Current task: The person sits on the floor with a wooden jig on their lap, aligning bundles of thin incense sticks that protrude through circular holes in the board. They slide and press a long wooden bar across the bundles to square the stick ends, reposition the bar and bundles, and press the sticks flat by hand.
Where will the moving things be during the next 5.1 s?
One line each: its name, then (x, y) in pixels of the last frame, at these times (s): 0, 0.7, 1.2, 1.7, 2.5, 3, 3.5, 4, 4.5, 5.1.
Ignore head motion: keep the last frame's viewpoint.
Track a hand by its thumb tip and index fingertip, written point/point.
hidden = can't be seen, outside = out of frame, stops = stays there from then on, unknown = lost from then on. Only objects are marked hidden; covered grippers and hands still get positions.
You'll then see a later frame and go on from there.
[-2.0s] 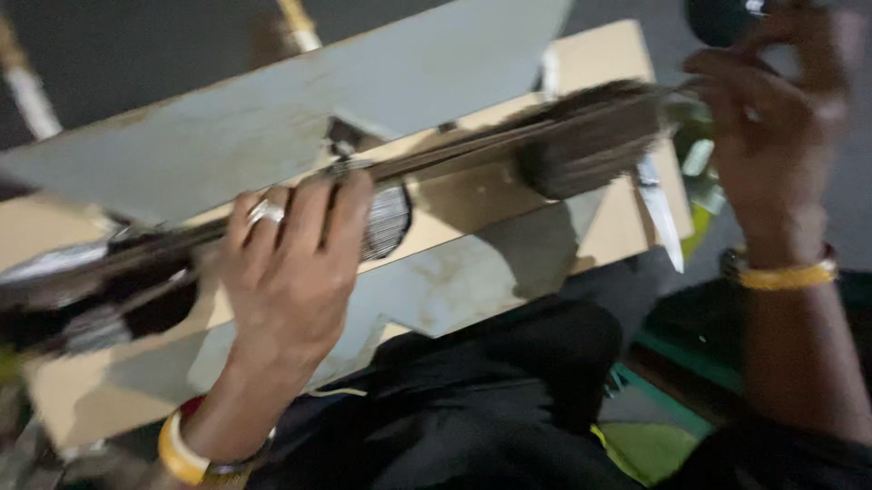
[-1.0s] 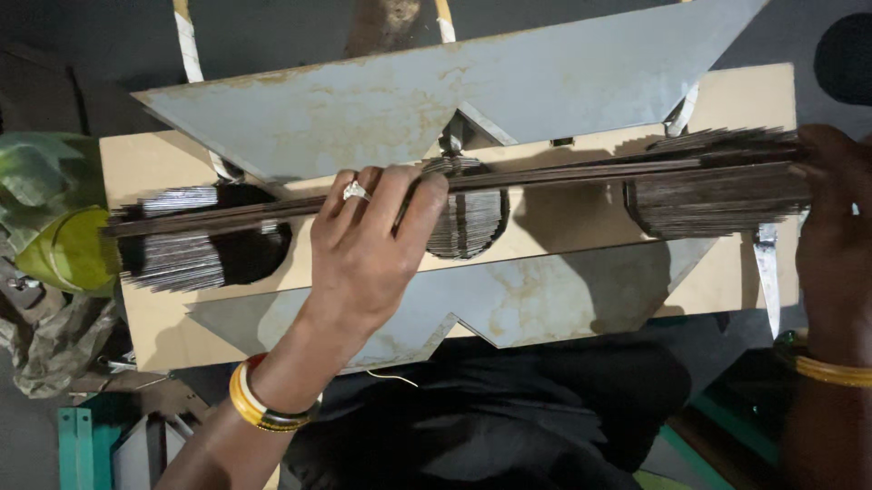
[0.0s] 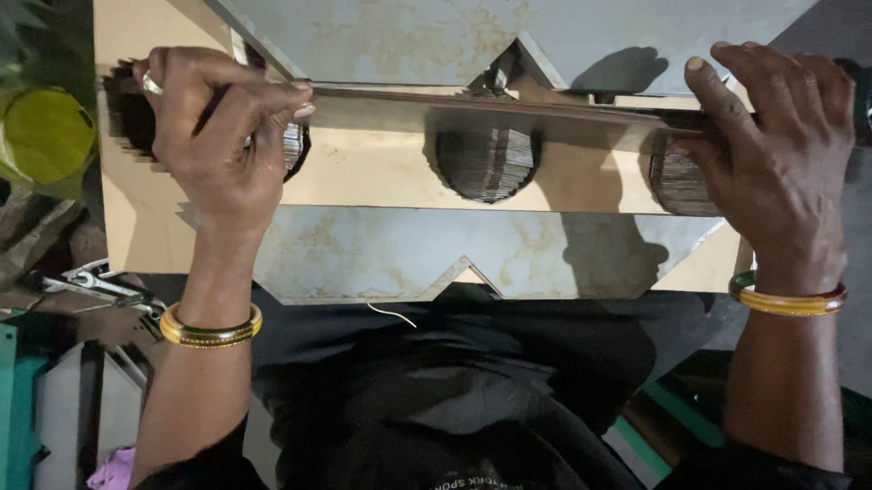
notched grey metal sheet: (463, 235) (463, 235) (463, 235) (466, 240) (451, 241) (431, 145) (432, 108) (451, 122) (450, 113) (469, 113)
left hand: (289, 105)/(300, 100) (284, 104)/(293, 105) (287, 121)/(295, 110) (439, 295)/(417, 201) (335, 243)/(356, 223) (68, 69)/(27, 63) (39, 96)/outside (108, 128)/(76, 108) (123, 109)/(128, 104) (172, 111)/(171, 107)
right hand: (699, 146)/(705, 93) (660, 157)/(678, 93) (668, 154)/(685, 91) (495, 286)/(520, 211) (575, 274)/(587, 272) (594, 211)/(600, 204) (550, 144)/(566, 130) (540, 121)/(572, 111) (577, 121)/(565, 93) (597, 124)/(606, 138)

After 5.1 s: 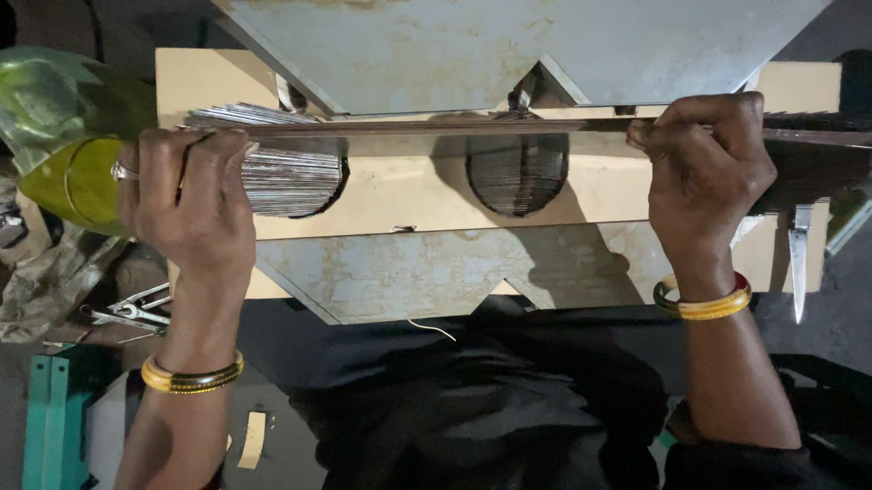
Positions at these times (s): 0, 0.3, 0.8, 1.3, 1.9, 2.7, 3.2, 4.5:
notched grey metal sheet: (504, 256) (504, 256) (504, 256) (504, 256) (497, 261) (512, 248) (541, 147) (547, 245)
left hand: (240, 148)/(240, 146) (250, 145)/(248, 148) (243, 137)/(261, 138) (280, 142)/(272, 136) (480, 315)/(468, 219) (452, 245)/(484, 224) (540, 151)/(573, 116) (538, 276)/(569, 253)
right hand: (632, 133)/(643, 146) (641, 132)/(650, 152) (643, 137)/(654, 147) (631, 153)/(631, 144) (531, 298)/(559, 227) (799, 236)/(768, 238) outside outside

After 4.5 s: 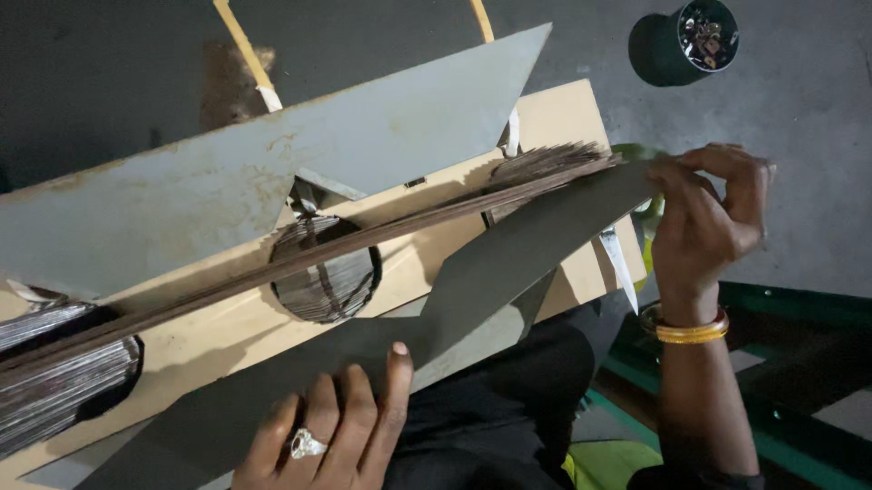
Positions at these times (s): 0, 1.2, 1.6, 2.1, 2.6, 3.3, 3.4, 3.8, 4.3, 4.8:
notched grey metal sheet: (381, 343) (350, 292) (349, 277) (344, 258) (351, 268) (338, 254) (339, 262) (341, 253) (356, 244) (335, 245)
left hand: (365, 397)/(391, 359) (307, 359)/(326, 318) (309, 326)/(323, 280) (314, 280)/(337, 246) (325, 292)/(344, 252) (294, 288)/(322, 249) (311, 295)/(331, 256) (319, 274)/(337, 238) (331, 270)/(344, 237) (280, 281)/(277, 270)
right hand: (657, 172)/(654, 170) (661, 126)/(659, 131) (671, 138)/(667, 144) (676, 135)/(670, 138) (671, 143)/(667, 146) (680, 128)/(666, 136) (676, 133)/(668, 138) (681, 124)/(666, 131) (691, 124)/(667, 129) (657, 141)/(637, 135)

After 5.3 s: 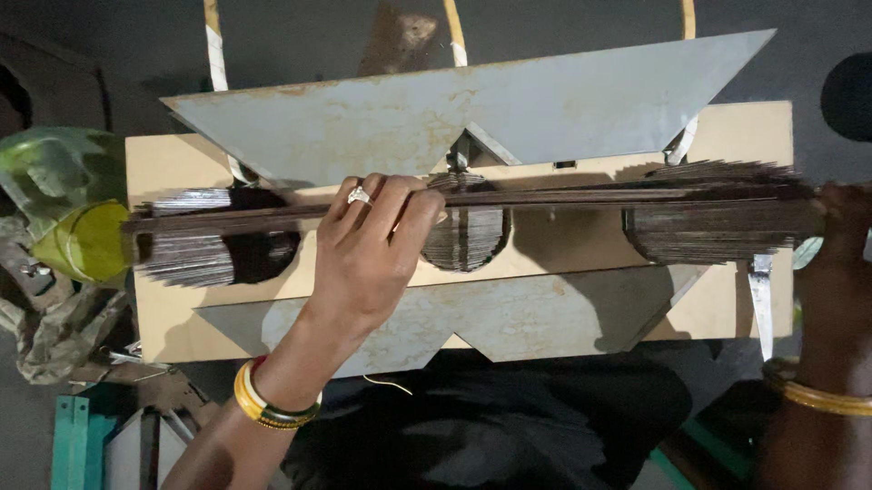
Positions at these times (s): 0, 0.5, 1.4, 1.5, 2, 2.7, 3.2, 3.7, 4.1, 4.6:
notched grey metal sheet: (470, 203) (446, 212) (439, 200) (438, 200) (439, 202) hidden hidden hidden hidden hidden
notched grey metal sheet: (452, 308) (452, 308) (452, 308) (452, 308) (452, 308) (452, 309) (467, 321) (446, 293) (414, 225) (416, 220)
left hand: (429, 212)/(428, 201) (311, 215)/(304, 219) (275, 212)/(285, 219) (267, 211)/(286, 217) (288, 218)/(296, 220) (433, 367)/(408, 284) (424, 349)/(421, 311) (256, 293)/(262, 282) (133, 228)/(125, 222) (142, 229)/(116, 221)
right hand: (833, 196)/(819, 197) (660, 208)/(618, 156) (590, 203)/(544, 175) (586, 204)/(545, 177) (577, 194)/(537, 171) (485, 358)/(496, 284) (491, 359)/(523, 304) (540, 330)/(540, 318) (544, 250)/(550, 243) (520, 248)/(530, 238)

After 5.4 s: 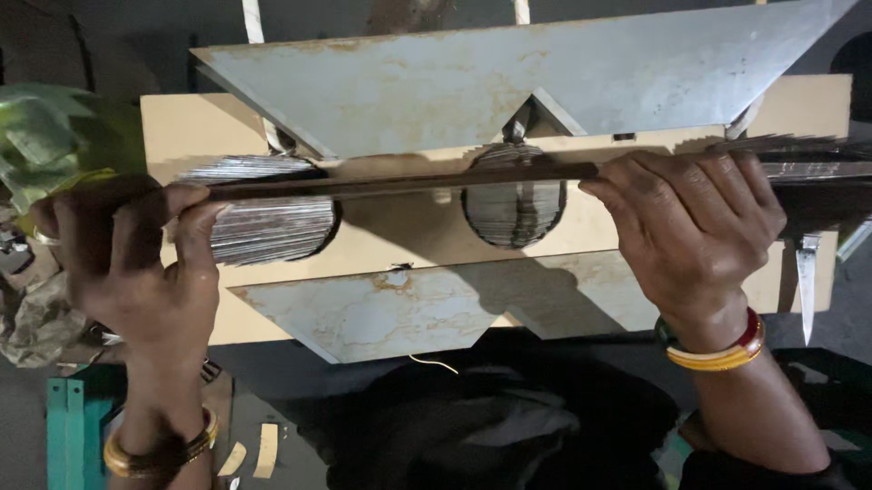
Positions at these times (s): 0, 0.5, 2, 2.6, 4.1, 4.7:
notched grey metal sheet: (484, 182) (493, 181) (506, 184) (513, 194) hidden hidden
notched grey metal sheet: (504, 287) (504, 287) (504, 287) (504, 287) (525, 277) (552, 191)
left hand: (199, 216)/(189, 215) (228, 198)/(215, 193) (365, 203)/(362, 78) (387, 224)/(355, 95) (461, 296)/(497, 275) (534, 201)/(585, 177)
right hand: (591, 183)/(619, 175) (581, 178)/(612, 169) (634, 179)/(625, 126) (625, 190)/(640, 139) (823, 249)/(791, 249) outside

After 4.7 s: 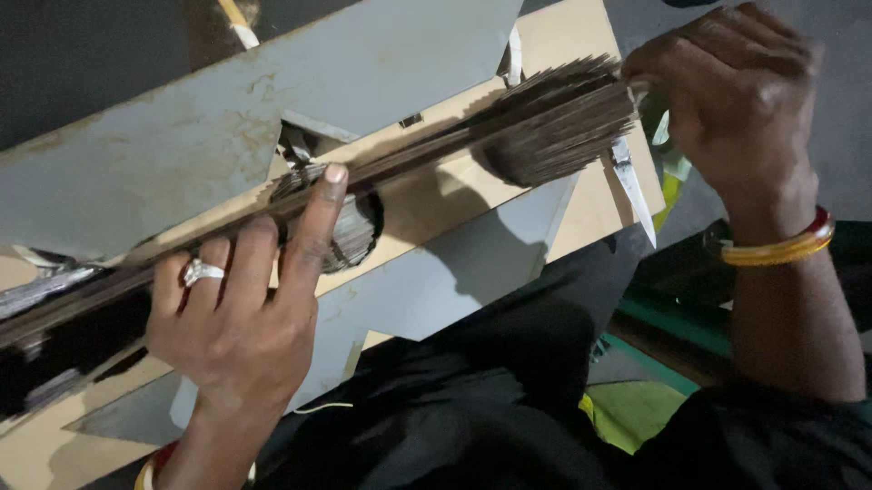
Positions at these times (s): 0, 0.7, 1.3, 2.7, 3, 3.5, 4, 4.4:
notched grey metal sheet: (334, 204) (326, 229) (330, 232) (311, 194) (307, 195) (310, 196) (305, 192) (303, 194)
left hand: (291, 229)/(325, 189) (311, 238)/(355, 193) (294, 239)/(303, 211) (260, 214)/(256, 214) (261, 226)/(187, 186) (228, 246)/(158, 185) (208, 257)/(141, 191) (211, 253)/(140, 188)
right hand: (673, 54)/(648, 77) (666, 43)/(658, 72) (696, 47)/(666, 69) (615, 80)/(604, 61) (582, 119)/(569, 41) (521, 126)/(455, 109) (482, 137)/(420, 127) (476, 139)/(407, 140)

